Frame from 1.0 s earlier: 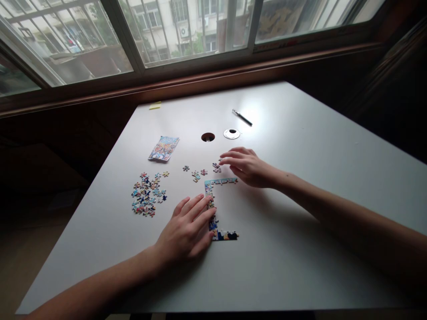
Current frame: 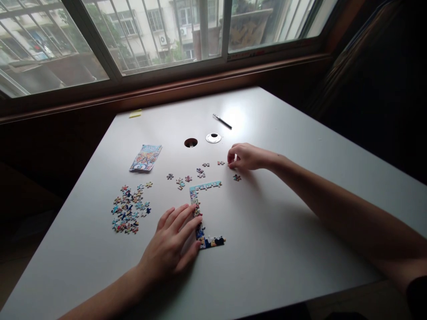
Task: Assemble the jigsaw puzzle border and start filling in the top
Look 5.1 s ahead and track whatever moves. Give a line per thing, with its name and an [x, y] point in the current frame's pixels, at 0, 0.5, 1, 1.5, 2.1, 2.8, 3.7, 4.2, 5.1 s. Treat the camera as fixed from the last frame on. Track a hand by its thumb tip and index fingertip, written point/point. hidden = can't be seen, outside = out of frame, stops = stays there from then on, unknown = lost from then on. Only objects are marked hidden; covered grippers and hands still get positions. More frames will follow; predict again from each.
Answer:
dark blue and orange edge puzzle piece: [231, 165] [232, 164] [225, 179] [227, 241] stops
left hand: [193, 239]/[202, 220] [194, 240]/[202, 220] [201, 259]/[213, 242] [205, 271]/[221, 245] unknown
right hand: [230, 166]/[230, 165] [231, 167]/[233, 164] [225, 183]/[226, 180] [234, 241]/[230, 244] [232, 242]/[229, 245] [234, 211]/[235, 214] [234, 161]/[230, 161] [244, 166]/[241, 165] [238, 170]/[232, 170]

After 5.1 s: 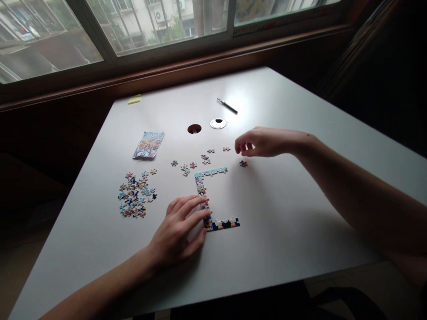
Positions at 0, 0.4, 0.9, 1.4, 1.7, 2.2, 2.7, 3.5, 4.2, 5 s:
blue and pink corner puzzle piece: [205, 157] [205, 157] [218, 155] [225, 153] [224, 153] [226, 152] [230, 200] hidden hidden [233, 216]
left hand: [201, 227]/[212, 215] [202, 228]/[213, 214] [202, 228]/[213, 215] [202, 228]/[213, 215] [204, 233]/[216, 219] [208, 245]/[225, 230] [210, 248]/[226, 228] [225, 238]/[231, 226] [222, 236]/[233, 222] [222, 236]/[235, 222]
right hand: [245, 155]/[239, 156] [218, 156]/[210, 156] [221, 156]/[219, 158] [229, 153]/[226, 154] [229, 152]/[225, 154] [229, 154]/[223, 153] [234, 197]/[226, 199] [241, 213]/[235, 215] [244, 213]/[236, 216] [242, 215]/[242, 221]

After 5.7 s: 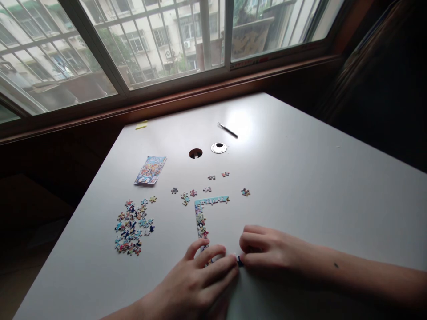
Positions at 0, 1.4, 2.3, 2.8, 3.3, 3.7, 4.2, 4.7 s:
left hand: [226, 287]/[241, 268] [227, 297]/[242, 273] [229, 298]/[244, 273] [229, 302]/[245, 273] [228, 305]/[243, 272] [227, 303]/[240, 273] [207, 266]/[212, 248] [207, 268]/[206, 224]
right hand: [253, 260]/[255, 270] [255, 264]/[250, 271] [256, 264]/[248, 270] [255, 264]/[246, 267] [252, 206]/[244, 202] [252, 196]/[244, 191] [256, 258]/[251, 260] [259, 271]/[254, 275]

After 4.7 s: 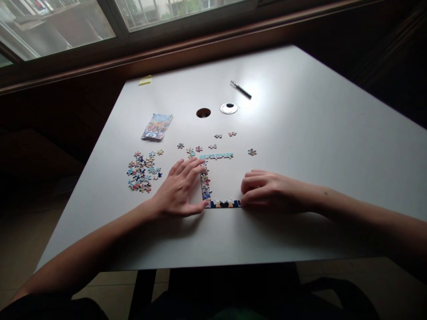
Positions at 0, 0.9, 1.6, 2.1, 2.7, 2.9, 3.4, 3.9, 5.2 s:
dark multicolored puzzle piece: [252, 152] [252, 152] [252, 152] [251, 151] [249, 144] [246, 135] [245, 140] hidden hidden
light blue corner puzzle piece: [191, 155] [191, 155] [191, 155] [191, 155] [191, 155] [191, 155] [191, 155] [191, 156] [230, 156]
left hand: [206, 202]/[209, 171] [208, 203]/[210, 177] [207, 202]/[208, 179] [206, 200]/[208, 181] [207, 199]/[209, 184] [206, 197]/[208, 183] [187, 154]/[188, 157] [189, 157]/[193, 152] [234, 161]/[233, 155]
right hand: [250, 205]/[245, 208] [248, 202]/[246, 206] [249, 173]/[247, 174] [255, 153]/[251, 149] [254, 147]/[251, 144] [250, 136]/[248, 133] [253, 140]/[249, 140] [253, 146]/[247, 146] [236, 157]/[235, 159]

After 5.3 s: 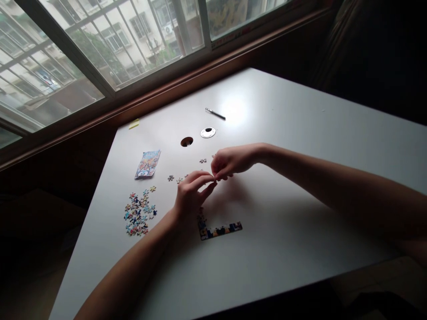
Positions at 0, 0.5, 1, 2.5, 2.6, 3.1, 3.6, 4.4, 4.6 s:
pale multicolored edge puzzle piece: [179, 180] [179, 180] [179, 180] [179, 180] [179, 180] [179, 180] [179, 181] [200, 186] [206, 193]
left hand: [217, 184]/[217, 181] [215, 186]/[220, 184] [218, 185]/[220, 184] [171, 175]/[176, 174] [165, 179]/[170, 176] [173, 180]/[178, 179] [179, 183]/[180, 180] [203, 193]/[202, 183] [207, 199]/[206, 191]
right hand: [220, 181]/[222, 182] [222, 175]/[220, 175] [220, 177]/[219, 174] [220, 176]/[219, 176] [220, 172]/[217, 173] [229, 161]/[221, 165] [230, 164]/[224, 167] [222, 176]/[221, 177] [221, 181]/[221, 177]

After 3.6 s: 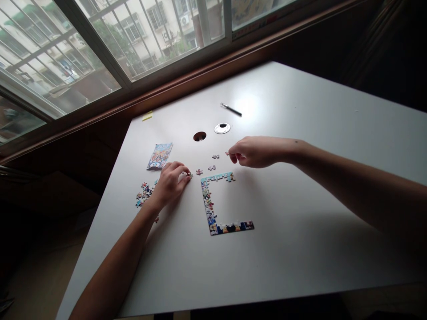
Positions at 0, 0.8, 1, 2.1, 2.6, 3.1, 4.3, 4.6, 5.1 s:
pale multicolored edge puzzle piece: [189, 175] [213, 182] [218, 190] [233, 183] stops
left hand: [190, 177]/[191, 174] [216, 189]/[215, 179] [219, 195]/[218, 187] [230, 191]/[236, 185] [232, 195]/[237, 189] [234, 198]/[240, 188] [233, 197]/[236, 192] stops
right hand: [244, 162]/[237, 165] [235, 174]/[233, 175] [233, 179]/[233, 175] [232, 179]/[231, 176] [233, 179]/[231, 176] [233, 179]/[231, 176] [234, 178]/[232, 177] stops

